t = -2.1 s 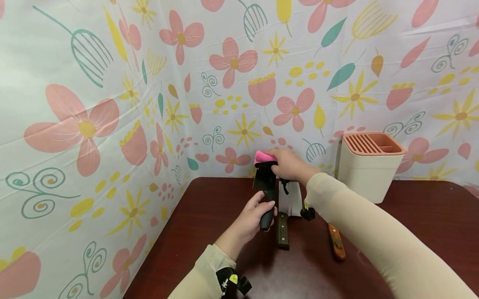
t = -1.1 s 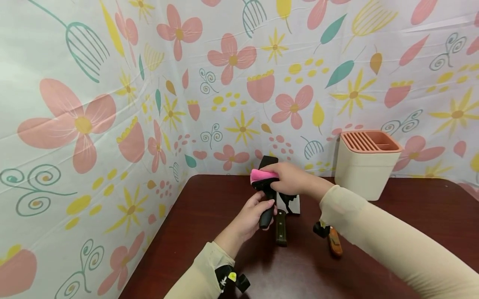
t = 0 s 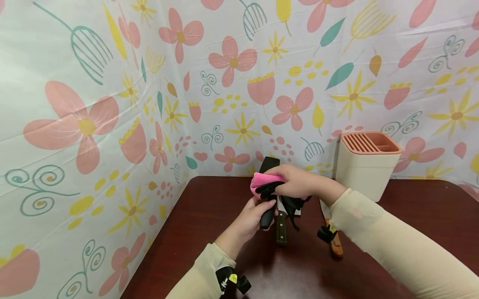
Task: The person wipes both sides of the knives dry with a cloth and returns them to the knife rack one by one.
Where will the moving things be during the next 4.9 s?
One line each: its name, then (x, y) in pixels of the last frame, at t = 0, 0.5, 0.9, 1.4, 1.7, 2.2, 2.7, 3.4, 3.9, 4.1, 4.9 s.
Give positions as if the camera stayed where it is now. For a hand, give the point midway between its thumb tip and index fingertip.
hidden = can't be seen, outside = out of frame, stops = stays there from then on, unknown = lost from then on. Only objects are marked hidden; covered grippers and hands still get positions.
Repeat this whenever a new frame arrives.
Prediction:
pink and black cloth: (266, 183) (273, 175) (276, 158) (274, 152) (270, 157) (268, 167) (269, 178) (267, 187) (273, 183) (275, 187) (276, 200)
right hand: (275, 187) (282, 178) (285, 158) (285, 150) (280, 157) (278, 166) (279, 177) (277, 186) (282, 185) (284, 187) (284, 199)

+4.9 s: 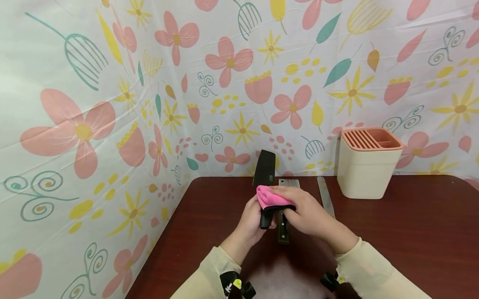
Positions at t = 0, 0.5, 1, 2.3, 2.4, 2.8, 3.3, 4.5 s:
pink and black cloth: (275, 199) (274, 210) (270, 218) (278, 225) (282, 219) (285, 196) (279, 201) (271, 220)
left hand: (279, 194) (278, 197) (269, 194) (272, 191) (273, 191) (279, 192) (280, 192) (272, 195)
right hand: (283, 198) (284, 207) (281, 215) (287, 219) (288, 212) (296, 195) (288, 200) (281, 219)

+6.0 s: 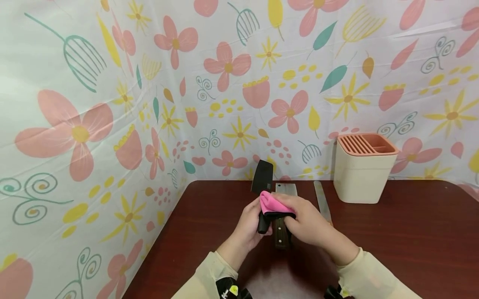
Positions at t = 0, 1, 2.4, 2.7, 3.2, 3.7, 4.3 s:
pink and black cloth: (276, 205) (270, 220) (273, 229) (288, 215) (351, 217) (410, 230) (413, 236)
left hand: (277, 196) (268, 198) (269, 201) (268, 201) (264, 199) (261, 198) (255, 190)
right hand: (286, 205) (278, 218) (278, 221) (290, 210) (355, 213) (417, 228) (405, 232)

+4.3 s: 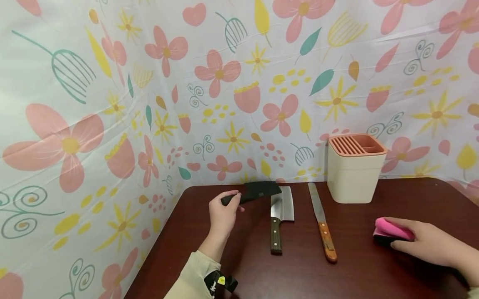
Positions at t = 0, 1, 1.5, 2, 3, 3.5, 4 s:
black knife: (253, 193) (266, 163) (284, 134) (310, 117) (325, 108) (332, 113) (334, 130)
left hand: (248, 193) (257, 136) (281, 100) (311, 81) (331, 76) (340, 80) (343, 101)
right hand: (396, 229) (382, 156) (369, 160) (367, 157) stops

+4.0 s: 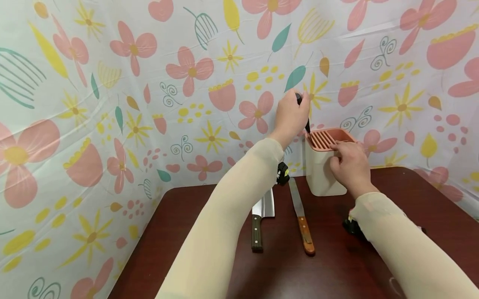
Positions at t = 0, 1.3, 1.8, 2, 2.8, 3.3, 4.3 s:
black knife: (307, 126) (306, 123) (308, 122) (313, 120) (313, 118) (310, 132) (313, 130)
left hand: (314, 98) (317, 118) (321, 119) (324, 118) (324, 117) (319, 118) (316, 127)

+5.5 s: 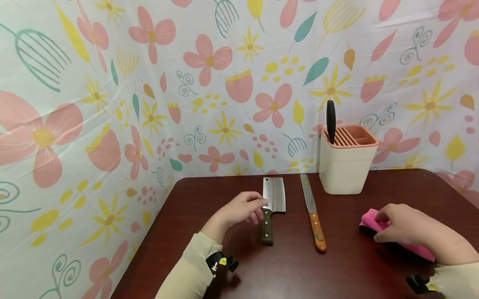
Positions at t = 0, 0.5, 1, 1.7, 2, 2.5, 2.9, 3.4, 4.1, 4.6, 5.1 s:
pink and black cloth: (389, 233) (379, 227) (379, 226) (380, 224) (381, 224) (380, 224) (380, 224) (380, 223) (381, 224) (382, 223) (390, 219)
left hand: (275, 204) (271, 219) (271, 224) (272, 231) (273, 229) (272, 229) (268, 221) (271, 209) stops

